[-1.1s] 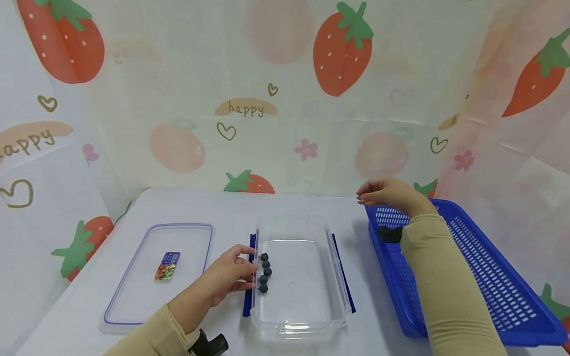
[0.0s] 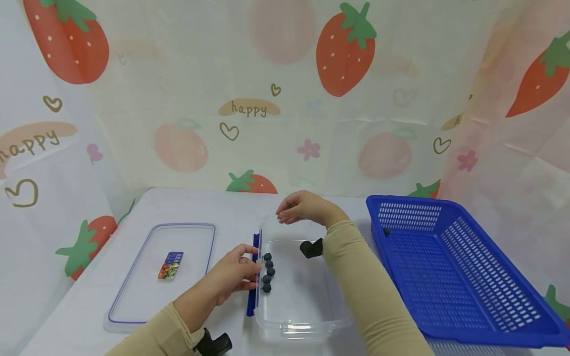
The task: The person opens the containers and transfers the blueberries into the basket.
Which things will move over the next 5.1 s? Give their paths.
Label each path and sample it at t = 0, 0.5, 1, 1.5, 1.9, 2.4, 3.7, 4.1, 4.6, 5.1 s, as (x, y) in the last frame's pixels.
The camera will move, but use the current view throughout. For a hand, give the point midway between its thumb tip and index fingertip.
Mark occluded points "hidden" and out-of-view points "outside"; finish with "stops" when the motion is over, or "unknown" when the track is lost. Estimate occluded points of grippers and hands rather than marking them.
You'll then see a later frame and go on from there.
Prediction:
blueberry: (267, 257) (267, 257) (267, 257) (268, 256) (268, 253) (268, 251) (324, 194) (368, 200) (389, 213) (391, 221)
right hand: (276, 213) (270, 227) (270, 241) (267, 247) (268, 246) (267, 245) (319, 193) (361, 199) (380, 211) (380, 218)

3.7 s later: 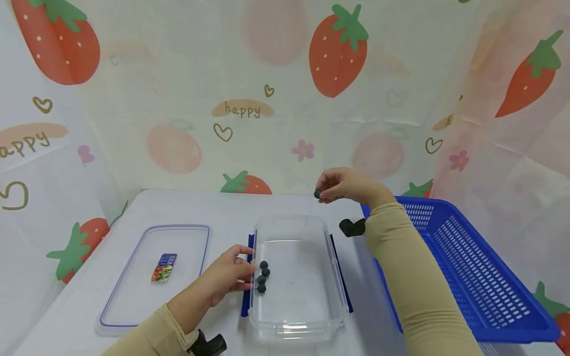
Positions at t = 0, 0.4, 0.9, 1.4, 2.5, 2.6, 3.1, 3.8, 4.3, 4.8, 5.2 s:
blueberry: (317, 194) (361, 200) (382, 213) (384, 220) hidden hidden (414, 234) stops
right hand: (313, 193) (354, 199) (373, 211) (374, 218) (340, 196) (331, 196) (295, 205) (265, 225) (265, 240) (265, 251) (264, 252)

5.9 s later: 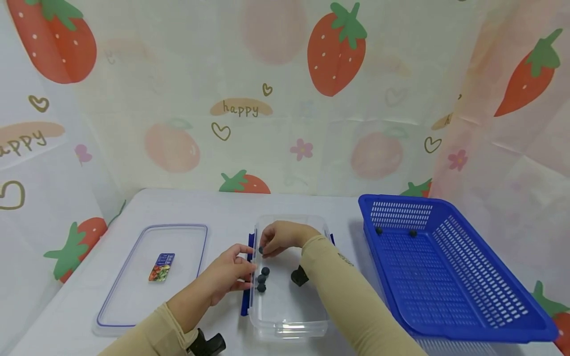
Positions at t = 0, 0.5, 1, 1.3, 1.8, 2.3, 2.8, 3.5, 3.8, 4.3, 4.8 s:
blueberry: (261, 250) (266, 239) (285, 213) (313, 199) (363, 195) (378, 205) (374, 216) (391, 265) hidden hidden hidden
right hand: (262, 246) (266, 237) (284, 214) (308, 201) (353, 197) (370, 206) (371, 212) (357, 195) (330, 193) (287, 206) (261, 228)

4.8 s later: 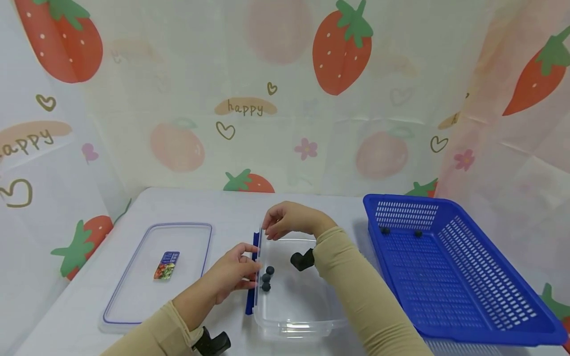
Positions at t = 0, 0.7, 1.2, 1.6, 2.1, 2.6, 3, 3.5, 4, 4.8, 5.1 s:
blueberry: (270, 270) (270, 270) (270, 270) (266, 269) (267, 264) (265, 260) (267, 254) (280, 223) (333, 192) (386, 214) (388, 220)
right hand: (265, 228) (268, 251) (268, 257) (267, 258) (267, 256) (265, 253) (266, 247) (279, 219) (328, 192) (377, 213) (380, 218)

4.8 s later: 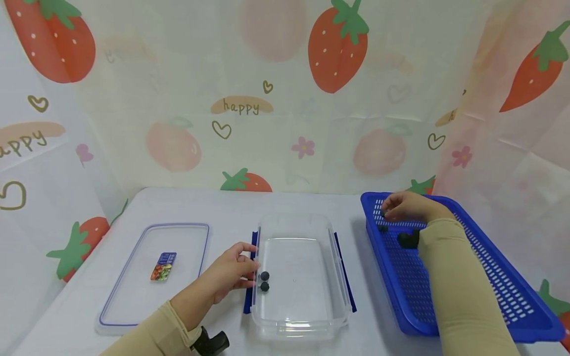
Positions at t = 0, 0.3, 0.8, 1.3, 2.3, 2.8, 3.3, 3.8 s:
blueberry: (384, 213) (386, 218) (384, 233) stops
blueberry: (265, 276) (265, 276) (265, 276) (265, 276) (265, 276) (265, 276) (263, 273) (264, 262)
right hand: (375, 212) (378, 216) (374, 206) (327, 195) (267, 239) (264, 255) (265, 263) (264, 255)

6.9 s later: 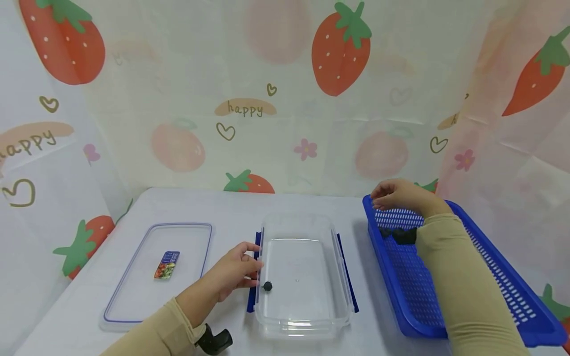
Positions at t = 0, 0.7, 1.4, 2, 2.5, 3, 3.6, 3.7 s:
blueberry: (267, 286) (267, 286) (267, 286) (267, 286) (268, 281) (266, 273) (264, 267) (263, 266)
right hand: (363, 201) (298, 207) (267, 244) (269, 271) (269, 272) (266, 265) (264, 259) (264, 257)

